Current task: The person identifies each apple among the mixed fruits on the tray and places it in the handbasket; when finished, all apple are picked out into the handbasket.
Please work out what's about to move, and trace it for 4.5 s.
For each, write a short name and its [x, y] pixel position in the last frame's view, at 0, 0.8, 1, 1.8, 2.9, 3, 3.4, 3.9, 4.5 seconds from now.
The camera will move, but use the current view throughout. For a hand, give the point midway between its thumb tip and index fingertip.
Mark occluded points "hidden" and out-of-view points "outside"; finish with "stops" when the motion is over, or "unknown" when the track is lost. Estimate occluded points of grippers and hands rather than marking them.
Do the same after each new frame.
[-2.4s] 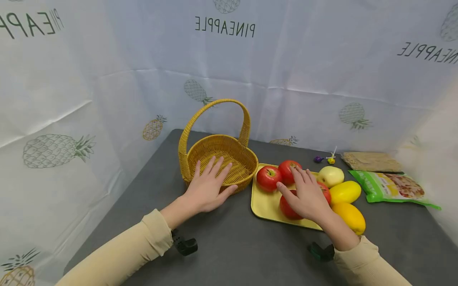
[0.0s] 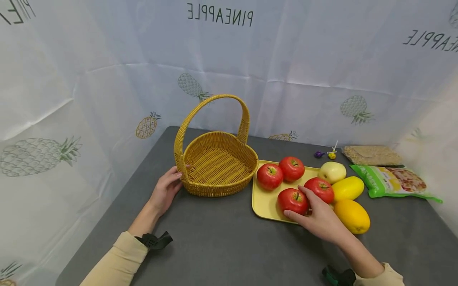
red apple: [293, 203] [286, 199] [283, 195] [270, 181] [247, 163] [246, 162] [243, 160] [242, 157] [234, 156]
left hand: [184, 171] [185, 175] [186, 176] [186, 179] stops
right hand: [293, 200] [287, 199] [286, 195] [275, 178] [250, 159] [248, 159] [244, 157] [243, 154] [235, 153]

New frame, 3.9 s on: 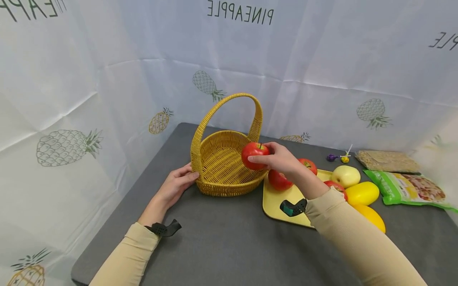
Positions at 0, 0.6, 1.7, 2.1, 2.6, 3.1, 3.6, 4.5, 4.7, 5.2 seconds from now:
red apple: [255, 156] [247, 155] [237, 149] [233, 148] stops
right hand: [256, 153] [248, 152] [236, 144] [232, 143] [229, 147] [230, 144] [240, 145] [275, 155] [279, 160] [288, 170]

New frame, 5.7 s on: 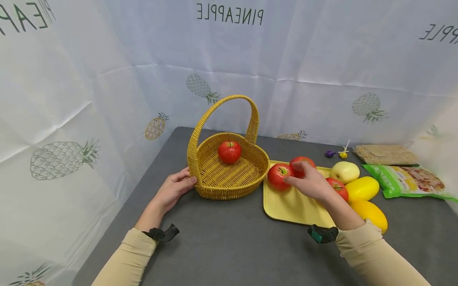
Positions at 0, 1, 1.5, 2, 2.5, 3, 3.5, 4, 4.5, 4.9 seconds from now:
red apple: [280, 176] [281, 176] [281, 177] [280, 178] [281, 175] [283, 171] [281, 161] [269, 157] [256, 159] [240, 159]
right hand: [288, 172] [285, 171] [282, 174] [282, 175] [283, 173] [284, 168] [284, 157] [270, 152] [256, 155] [239, 156]

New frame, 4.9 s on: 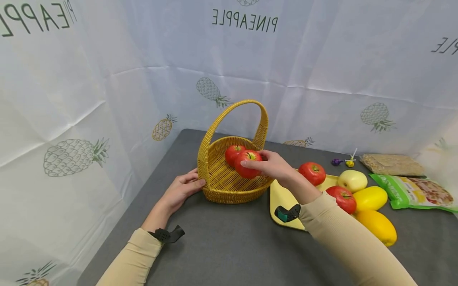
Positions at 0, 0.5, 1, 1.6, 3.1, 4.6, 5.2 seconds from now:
red apple: [249, 164] [235, 164] [227, 169] stops
right hand: [248, 160] [234, 160] [225, 165] [219, 166] [233, 167] [274, 172] [286, 175]

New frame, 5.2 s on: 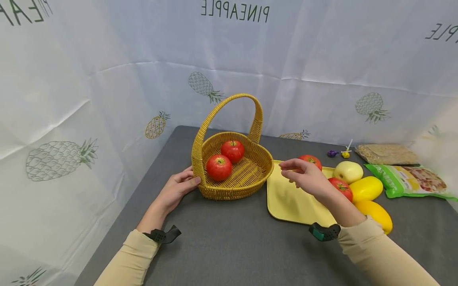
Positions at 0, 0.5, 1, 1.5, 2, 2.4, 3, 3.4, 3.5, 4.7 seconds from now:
red apple: [339, 191] [339, 191] [339, 191] [339, 191] [339, 191] [335, 192] [330, 191] [321, 192] [320, 192] [312, 192]
right hand: [282, 171] [293, 170] [307, 172] [322, 175] [334, 179] [341, 184] [335, 187] [324, 189] [323, 189] [315, 188]

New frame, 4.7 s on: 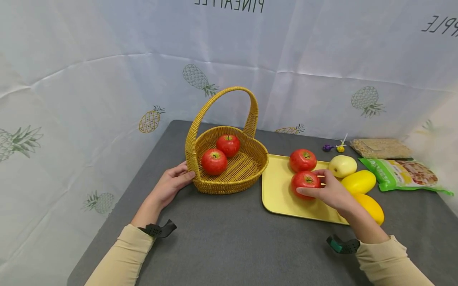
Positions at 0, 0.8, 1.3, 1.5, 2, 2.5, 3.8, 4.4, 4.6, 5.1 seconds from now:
red apple: [306, 185] [301, 184] [295, 182] [293, 181] [288, 177] [286, 166] [254, 153] [242, 159] [240, 161] [235, 163]
right hand: [309, 182] [301, 181] [296, 180] [293, 178] [289, 173] [286, 160] [254, 149] [241, 155] [238, 157] [232, 161]

